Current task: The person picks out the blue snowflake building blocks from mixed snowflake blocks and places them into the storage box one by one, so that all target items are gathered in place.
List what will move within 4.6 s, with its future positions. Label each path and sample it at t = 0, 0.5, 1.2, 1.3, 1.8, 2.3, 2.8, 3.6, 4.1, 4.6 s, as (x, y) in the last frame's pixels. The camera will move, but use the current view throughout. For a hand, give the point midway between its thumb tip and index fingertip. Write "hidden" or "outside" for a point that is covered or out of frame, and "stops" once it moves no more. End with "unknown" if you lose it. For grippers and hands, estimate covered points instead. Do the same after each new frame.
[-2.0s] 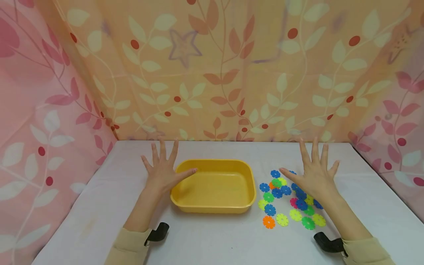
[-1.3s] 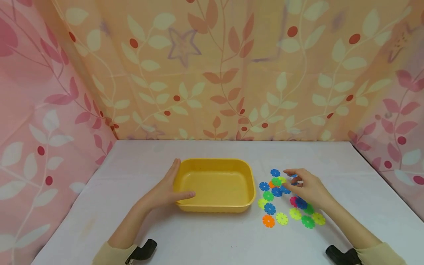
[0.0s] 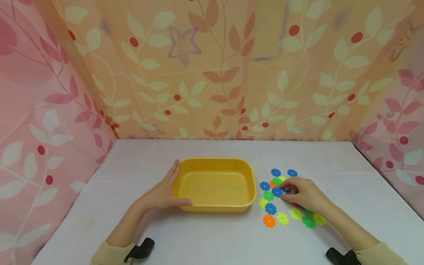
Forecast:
blue snowflake block: (277, 192) (277, 193) (263, 174) (253, 171) (211, 179) (203, 185) (199, 181) (192, 179) stops
right hand: (280, 195) (279, 195) (266, 178) (257, 175) (215, 182) (205, 187) (201, 183) (195, 180) (216, 170) (266, 171)

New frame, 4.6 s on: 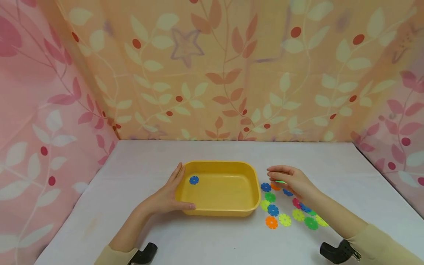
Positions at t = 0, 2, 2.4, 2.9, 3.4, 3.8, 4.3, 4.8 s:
blue snowflake block: (273, 211) (271, 208) (272, 206) (271, 201) (264, 191) (244, 186) (218, 179) (210, 182)
right hand: (269, 172) (275, 212) (276, 210) (275, 205) (267, 194) (246, 189) (221, 183) (212, 184)

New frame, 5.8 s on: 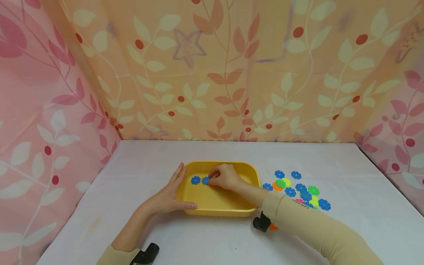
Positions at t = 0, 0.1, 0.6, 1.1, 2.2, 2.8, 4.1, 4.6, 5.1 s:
blue snowflake block: (306, 196) (306, 196) (306, 196) (306, 196) (306, 196) (306, 196) (304, 196) (304, 194) (288, 182)
right hand: (207, 181) (207, 181) (219, 176) (259, 170) (300, 185) (305, 193) (303, 198) (303, 196) (289, 186)

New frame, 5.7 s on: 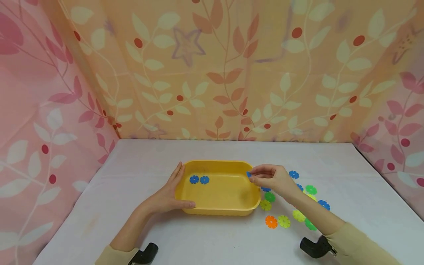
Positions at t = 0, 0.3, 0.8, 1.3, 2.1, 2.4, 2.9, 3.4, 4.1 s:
blue snowflake block: (250, 174) (231, 174) (216, 180) (219, 182) (216, 181) stops
right hand: (250, 178) (232, 177) (215, 183) (217, 184) (217, 180) (217, 179) (229, 170) (265, 174) (291, 189)

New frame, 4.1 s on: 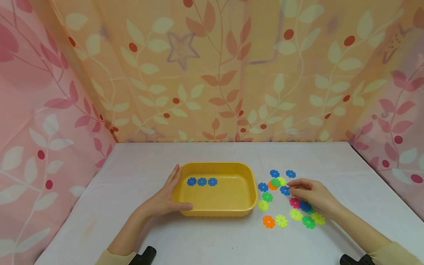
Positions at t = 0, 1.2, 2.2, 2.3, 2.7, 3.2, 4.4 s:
blue snowflake block: (285, 191) (285, 191) (278, 187) (275, 185) (261, 179) (239, 177) (219, 182)
right hand: (287, 189) (288, 195) (280, 190) (277, 188) (264, 181) (242, 179) (221, 184)

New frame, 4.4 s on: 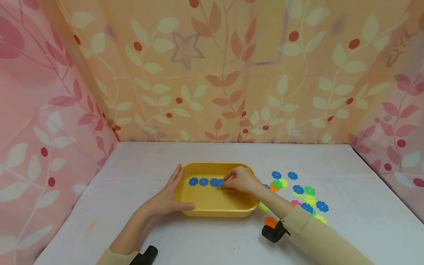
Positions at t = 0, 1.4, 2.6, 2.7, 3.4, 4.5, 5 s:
right hand: (223, 184) (225, 179) (284, 177) (288, 177) (300, 189) (296, 193) (296, 193)

